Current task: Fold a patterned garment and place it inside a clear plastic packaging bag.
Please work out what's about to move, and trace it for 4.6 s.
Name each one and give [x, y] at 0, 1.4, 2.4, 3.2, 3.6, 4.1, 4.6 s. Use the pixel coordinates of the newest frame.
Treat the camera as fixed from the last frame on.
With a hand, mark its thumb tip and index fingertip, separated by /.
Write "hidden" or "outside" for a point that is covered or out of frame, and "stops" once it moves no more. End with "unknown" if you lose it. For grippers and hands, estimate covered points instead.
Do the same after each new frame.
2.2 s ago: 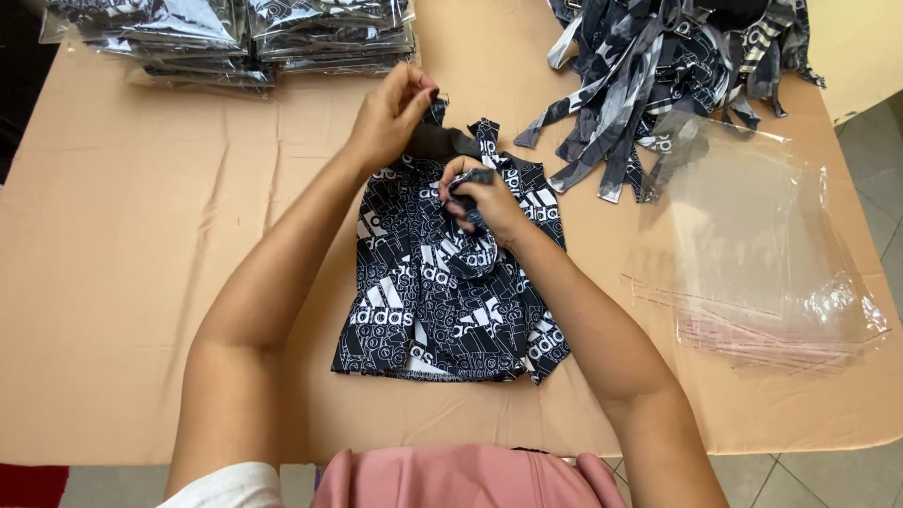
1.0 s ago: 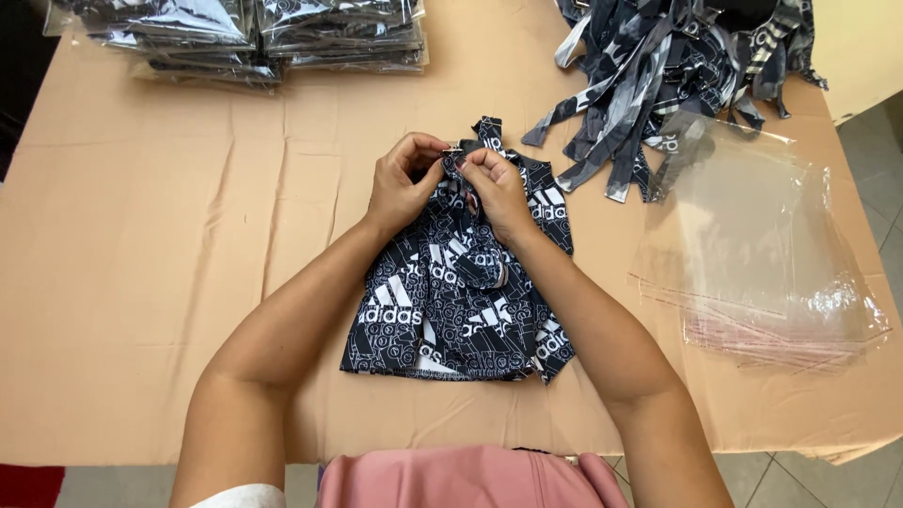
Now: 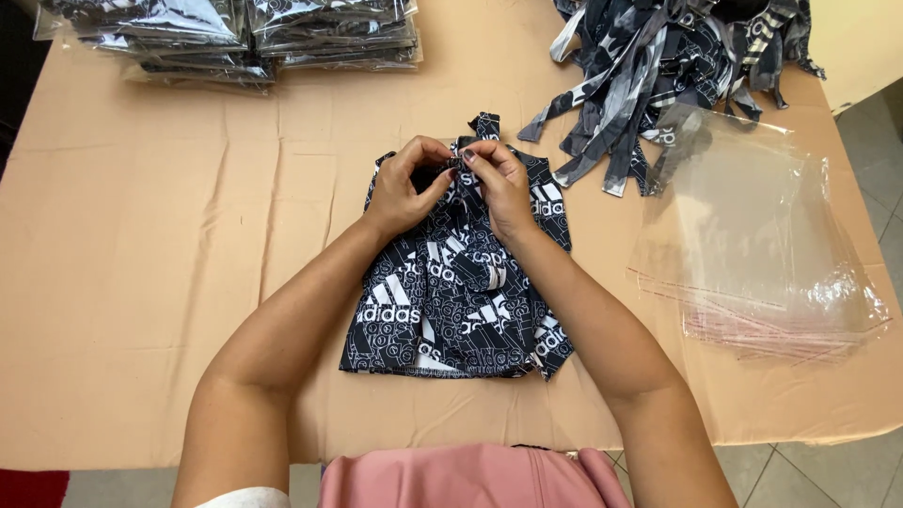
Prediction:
left hand: [454, 174]/[452, 156] [438, 165]/[439, 128] [442, 162]/[440, 132] [438, 164]/[440, 152] [438, 163]/[436, 151] [443, 170]/[439, 160] [446, 175]/[445, 169]
right hand: [466, 152]/[464, 147] [464, 151]/[463, 134] [450, 161]/[450, 155] [451, 170]/[443, 162] [459, 157]/[456, 165] [460, 164]/[466, 172] [462, 167]/[466, 174]

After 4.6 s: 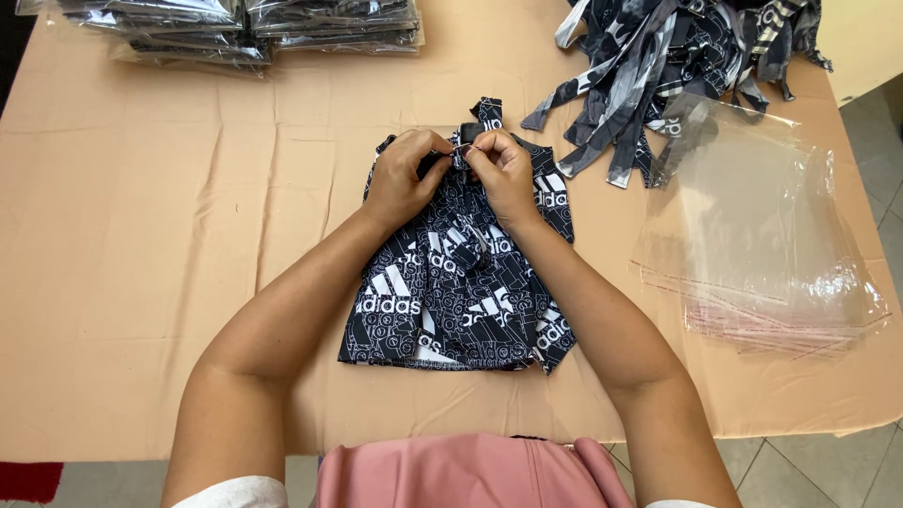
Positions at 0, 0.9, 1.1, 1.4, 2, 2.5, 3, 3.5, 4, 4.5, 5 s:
left hand: [451, 160]/[451, 152] [448, 159]/[448, 144] [447, 161]/[448, 145] [447, 160]/[448, 147] [447, 161]/[449, 149] [453, 161]/[455, 147] [450, 164]/[454, 153] [449, 164]/[453, 153] [449, 168]/[455, 157] [447, 147]/[446, 131] [443, 140]/[445, 134]
right hand: [467, 151]/[471, 158] [458, 147]/[453, 137] [461, 147]/[456, 138] [461, 151]/[456, 139] [462, 155]/[450, 139] [465, 148]/[462, 138] [469, 140]/[463, 130] [476, 140]/[474, 117] [466, 141]/[467, 121] [467, 141]/[470, 128] [457, 146]/[459, 135]

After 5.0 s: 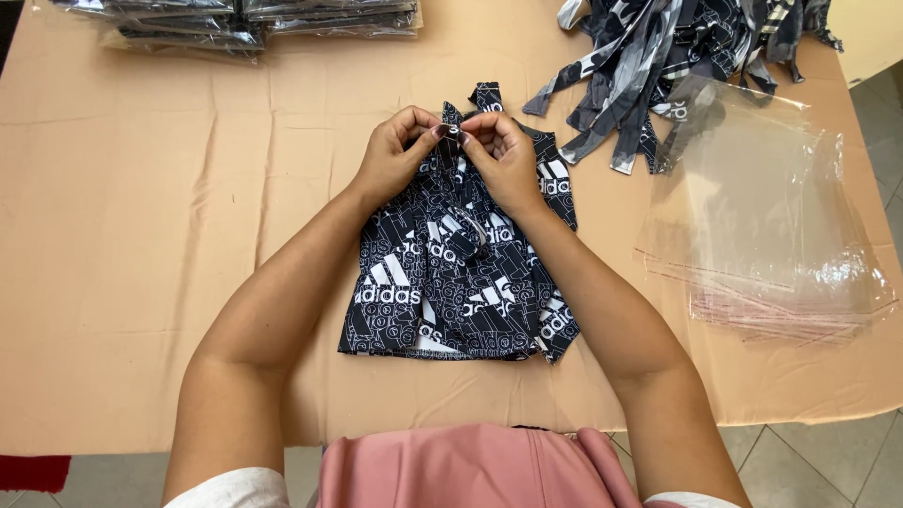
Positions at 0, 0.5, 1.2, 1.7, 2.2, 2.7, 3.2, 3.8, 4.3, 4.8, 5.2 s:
black and white Adidas-print garment: [461, 243] [461, 243] [461, 241] [460, 239] [459, 241] [464, 233] [465, 234] [466, 233] [470, 230] [469, 226] [466, 222]
left hand: [444, 129]/[445, 123] [456, 149]/[450, 126] [442, 132]/[436, 122] [418, 108]/[409, 97] [407, 99]/[421, 90] [397, 143]/[397, 121] [394, 143]/[390, 127] [389, 131]/[387, 125] [407, 138]/[411, 118] [404, 121]/[409, 118] [406, 122]/[395, 96]
right hand: [458, 135]/[460, 123] [466, 135]/[471, 114] [481, 121]/[486, 102] [435, 180]/[429, 163] [433, 182]/[416, 171] [509, 144]/[508, 124] [517, 171]/[523, 164] [537, 156]/[537, 141] [534, 146]/[537, 134] [527, 116]/[532, 114] [515, 135]/[527, 119]

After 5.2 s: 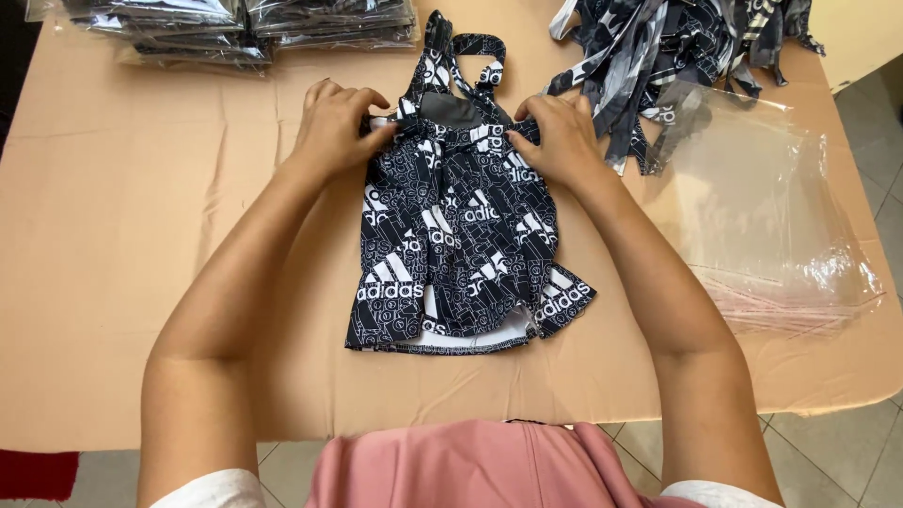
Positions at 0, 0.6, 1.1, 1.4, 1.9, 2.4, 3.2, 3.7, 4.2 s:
black and white Adidas-print garment: [460, 226] [458, 218] [585, 118] [538, 151] [512, 152] [518, 151] [500, 167] [500, 162] [495, 162]
left hand: [399, 130]/[387, 105] [373, 120]/[364, 105] [497, 129]/[486, 93] [452, 173]/[449, 136] [424, 217]/[436, 166] [316, 124]/[335, 119] [343, 174]/[349, 152] [379, 127]/[388, 116] [231, 58]/[226, 30]
right hand: [505, 140]/[516, 124] [526, 131]/[537, 123] [659, 43]/outside [459, 48]/outside [458, 212]/[440, 156] [527, 174]/[493, 139] [479, 223]/[441, 201] [476, 238]/[441, 210] [476, 239]/[441, 211]

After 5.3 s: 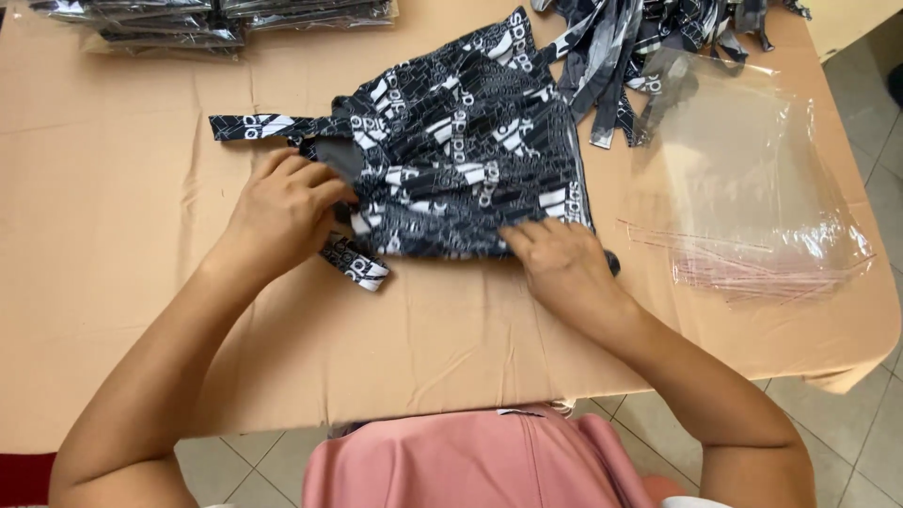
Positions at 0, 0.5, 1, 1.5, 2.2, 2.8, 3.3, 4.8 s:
black and white Adidas-print garment: [459, 158] [469, 174] [465, 178] [468, 184] [464, 187] [466, 183] [468, 187] [458, 182]
left hand: [336, 206]/[343, 201] [415, 208]/[415, 162] [427, 211]/[417, 165] [416, 182]/[398, 139] [436, 128]/[414, 90] [425, 126]/[407, 89] [406, 148]/[393, 133] [147, 133]/[173, 109]
right hand: [526, 246]/[505, 237] [561, 171]/[590, 173] [563, 175]/[576, 174] [585, 180]/[594, 165] [490, 81]/[511, 50] [437, 146]/[448, 107] [469, 146]/[487, 107] [440, 184]/[443, 142]

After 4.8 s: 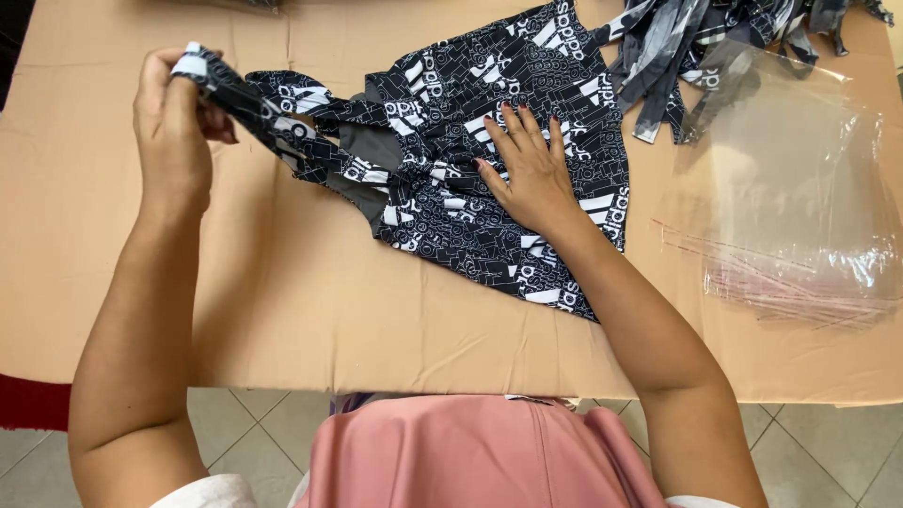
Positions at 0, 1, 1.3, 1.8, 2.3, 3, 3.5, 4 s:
left hand: [187, 81]/[213, 57] [479, 174]/[504, 129] [446, 197]/[445, 146] [455, 210]/[426, 129] [458, 218]/[446, 149] [446, 206]/[452, 153] [307, 130]/[302, 72] [262, 65]/[257, 63]
right hand: [476, 162]/[484, 118] [479, 174]/[485, 123] [508, 138]/[507, 118] [548, 172]/[526, 140] [574, 164]/[556, 134] [452, 217]/[456, 155] [458, 219]/[459, 153] [466, 201]/[470, 155]

